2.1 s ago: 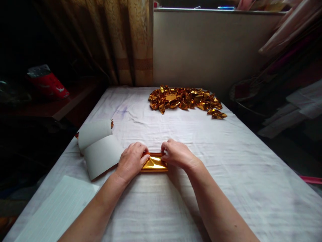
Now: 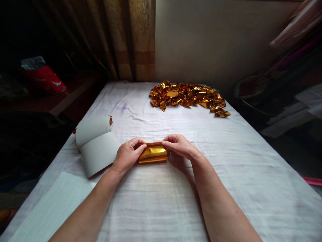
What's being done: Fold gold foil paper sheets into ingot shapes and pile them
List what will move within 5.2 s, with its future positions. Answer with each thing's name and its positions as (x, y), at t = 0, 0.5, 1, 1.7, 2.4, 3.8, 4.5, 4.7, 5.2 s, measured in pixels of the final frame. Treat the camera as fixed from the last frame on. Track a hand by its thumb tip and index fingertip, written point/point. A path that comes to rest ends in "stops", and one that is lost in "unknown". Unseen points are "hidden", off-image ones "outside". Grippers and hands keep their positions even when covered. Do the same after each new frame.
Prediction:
gold foil paper sheet: (153, 153) (153, 149) stops
left hand: (145, 145)/(145, 146) (146, 142)/(146, 143) (147, 141)/(149, 140) (150, 148)/(150, 143) (153, 152)/(150, 143) (158, 153)/(150, 143) (143, 155)/(149, 141) stops
right hand: (162, 144)/(163, 148) (163, 142)/(163, 146) (165, 140)/(164, 139) (162, 144)/(161, 144) (159, 151)/(162, 145) (167, 155)/(162, 145) (168, 155)/(162, 145) (168, 155)/(162, 145) (148, 176)/(147, 155)

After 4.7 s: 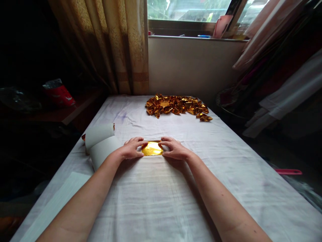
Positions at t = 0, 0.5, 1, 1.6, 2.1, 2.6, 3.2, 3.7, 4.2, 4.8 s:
gold foil paper sheet: (152, 149) (152, 148) (152, 148) (152, 148) (150, 149) (151, 153) (154, 156) stops
left hand: (142, 155)/(148, 144) (143, 155)/(148, 144) (144, 156)/(149, 146) (152, 165)/(153, 154) (148, 163)/(150, 154) (148, 163)/(150, 157) (151, 163)/(151, 164) (149, 160)/(148, 162) (148, 158)/(146, 162) (148, 158)/(145, 163)
right hand: (164, 154)/(158, 146) (147, 170)/(146, 154) (160, 169)/(160, 154) (160, 168)/(160, 153) (153, 155)/(148, 148) (152, 159)/(152, 147) (160, 163)/(158, 159) (164, 157)/(164, 159) (166, 155)/(166, 158) (165, 155)/(166, 158)

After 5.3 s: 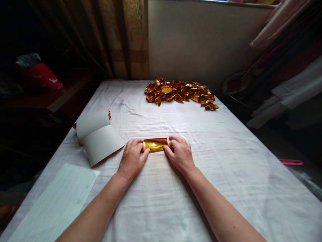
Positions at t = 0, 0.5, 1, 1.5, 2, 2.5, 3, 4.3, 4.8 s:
left hand: (147, 150)/(145, 153) (155, 155)/(157, 150) (163, 164)/(162, 151) (162, 164)/(162, 150) (156, 167)/(157, 152) (148, 167)/(150, 152) (147, 165)/(150, 153) (148, 150)/(147, 148) (146, 150)/(145, 147)
right hand: (166, 146)/(168, 149) (166, 146)/(168, 149) (166, 146)/(168, 149) (165, 147)/(164, 147) (164, 146)/(164, 147) (170, 146)/(163, 142) (155, 165)/(153, 149) (167, 149)/(165, 148) (168, 148)/(166, 142)

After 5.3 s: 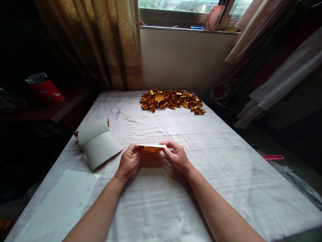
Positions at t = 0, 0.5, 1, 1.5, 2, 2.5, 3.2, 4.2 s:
left hand: (145, 148)/(143, 150) (143, 148)/(139, 139) (150, 155)/(152, 146) (157, 157)/(154, 148) (145, 150)/(145, 149) (143, 150)/(144, 149) (145, 162)/(146, 160) (144, 159)/(142, 163)
right hand: (164, 148)/(163, 149) (161, 150)/(161, 149) (164, 144)/(165, 141) (159, 149)/(155, 147) (158, 152)/(160, 139) (164, 148)/(162, 148) (164, 160)/(161, 159) (163, 156)/(166, 160)

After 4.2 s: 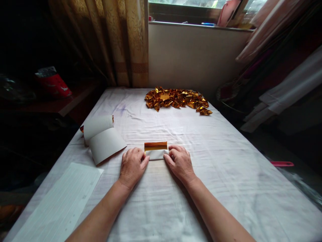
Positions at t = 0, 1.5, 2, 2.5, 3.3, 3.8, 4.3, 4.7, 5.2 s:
gold foil paper sheet: (156, 151) (156, 151) (156, 150) (156, 150) (156, 150) (157, 150) (157, 150) (158, 149) (158, 157)
left hand: (147, 157)/(144, 161) (155, 172)/(157, 159) (150, 172)/(152, 160) (147, 172)/(150, 160) (148, 167)/(151, 160) (150, 158)/(148, 152) (149, 159)/(150, 157) (149, 155)/(149, 145) (147, 152)/(146, 140)
right hand: (166, 155)/(168, 159) (163, 170)/(160, 156) (158, 172)/(156, 155) (165, 171)/(164, 155) (167, 164)/(164, 157) (166, 157)/(166, 149) (167, 158)/(166, 152) (169, 154)/(164, 153) (170, 150)/(169, 143)

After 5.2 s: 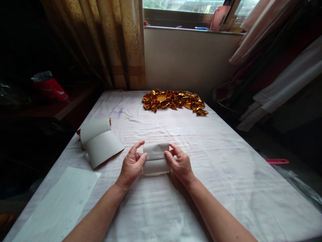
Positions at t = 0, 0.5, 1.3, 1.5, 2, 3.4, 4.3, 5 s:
gold foil paper sheet: (156, 159) (157, 158) (155, 155) (155, 155) (153, 154) stops
left hand: (145, 153)/(143, 142) (159, 174)/(161, 161) (155, 169)/(157, 161) (153, 165)/(156, 163) (149, 161)/(154, 155) (158, 172)/(160, 160) (157, 172)/(160, 160) (146, 172)/(150, 162)
right hand: (167, 152)/(166, 144) (168, 149)/(166, 142) (164, 165)/(162, 162) (163, 163)/(161, 163) (160, 155)/(160, 157) (161, 154)/(160, 154) stops

